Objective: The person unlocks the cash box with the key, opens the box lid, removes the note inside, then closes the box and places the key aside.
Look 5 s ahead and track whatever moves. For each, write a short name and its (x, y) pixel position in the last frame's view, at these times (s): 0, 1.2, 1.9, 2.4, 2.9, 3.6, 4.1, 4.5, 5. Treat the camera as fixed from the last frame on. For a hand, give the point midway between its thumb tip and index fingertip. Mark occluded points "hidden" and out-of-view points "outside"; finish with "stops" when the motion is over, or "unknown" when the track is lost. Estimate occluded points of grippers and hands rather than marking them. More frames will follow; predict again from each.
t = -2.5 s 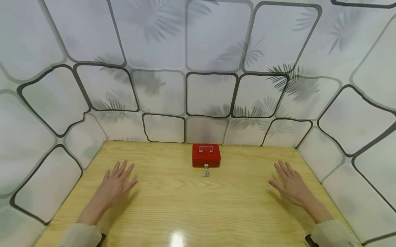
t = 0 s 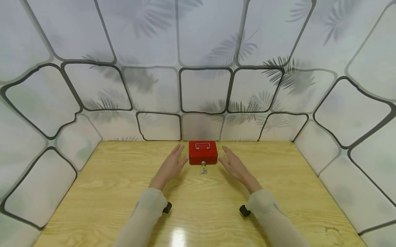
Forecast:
red metal cash box: (203, 152) (203, 153) (203, 155) (203, 158) (203, 161) (203, 166) (203, 169) (203, 173) (203, 173)
silver keys on a ring: (204, 169) (204, 169) (202, 171) (202, 173) (202, 177) (202, 182) (202, 186) (202, 190) (202, 191)
left hand: (186, 151) (193, 150) (193, 153) (193, 156) (192, 159) (192, 165) (192, 169) (191, 172) (191, 173)
right hand: (221, 151) (214, 150) (214, 153) (214, 156) (214, 160) (215, 167) (215, 170) (215, 173) (215, 173)

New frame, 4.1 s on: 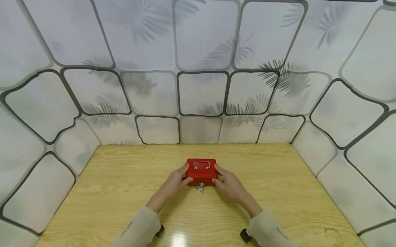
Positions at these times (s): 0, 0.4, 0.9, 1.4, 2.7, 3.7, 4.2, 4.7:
right hand: (214, 172) (214, 175) (214, 175) (212, 188) (201, 198) stops

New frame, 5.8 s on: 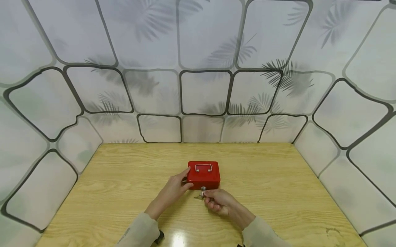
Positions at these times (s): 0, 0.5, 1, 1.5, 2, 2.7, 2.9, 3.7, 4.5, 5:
left hand: (192, 175) (192, 175) (192, 175) (192, 175) (192, 175) (192, 175) (192, 175) (192, 172) (191, 162) (191, 156)
right hand: (203, 194) (206, 195) (218, 190) (227, 179) (220, 175) (217, 174) (217, 175) (217, 173) (217, 161) (216, 155)

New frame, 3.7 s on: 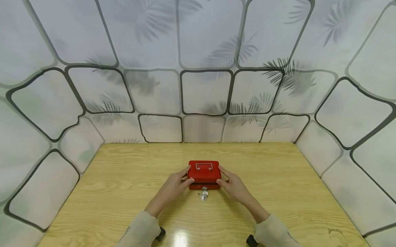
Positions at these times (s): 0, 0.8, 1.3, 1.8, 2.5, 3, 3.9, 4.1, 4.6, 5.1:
left hand: (193, 172) (192, 162) (192, 156) (190, 153) (188, 154) (189, 155) (189, 167) (189, 169) stops
right hand: (218, 173) (218, 162) (217, 155) (217, 149) (217, 149) (217, 148) (222, 160) (220, 166) (215, 174) (214, 176)

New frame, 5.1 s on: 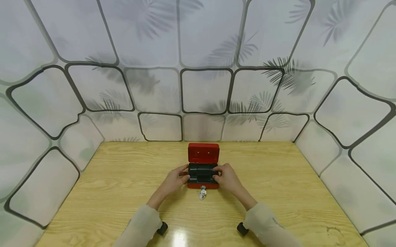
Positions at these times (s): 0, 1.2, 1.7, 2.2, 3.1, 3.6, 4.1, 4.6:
black plastic coin tray: (203, 174) (203, 172) (212, 170) (224, 171) (246, 163) (248, 156) (245, 152) (244, 153)
right hand: (213, 174) (214, 171) (222, 169) (234, 171) (256, 165) (257, 158) (254, 153) (252, 153)

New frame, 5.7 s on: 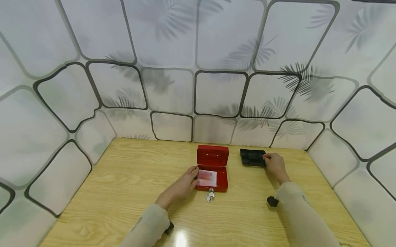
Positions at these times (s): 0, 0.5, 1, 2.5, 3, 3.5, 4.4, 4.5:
right hand: (263, 157) (263, 155) (260, 152) (222, 170) (216, 176) (214, 181) (215, 176) (214, 176)

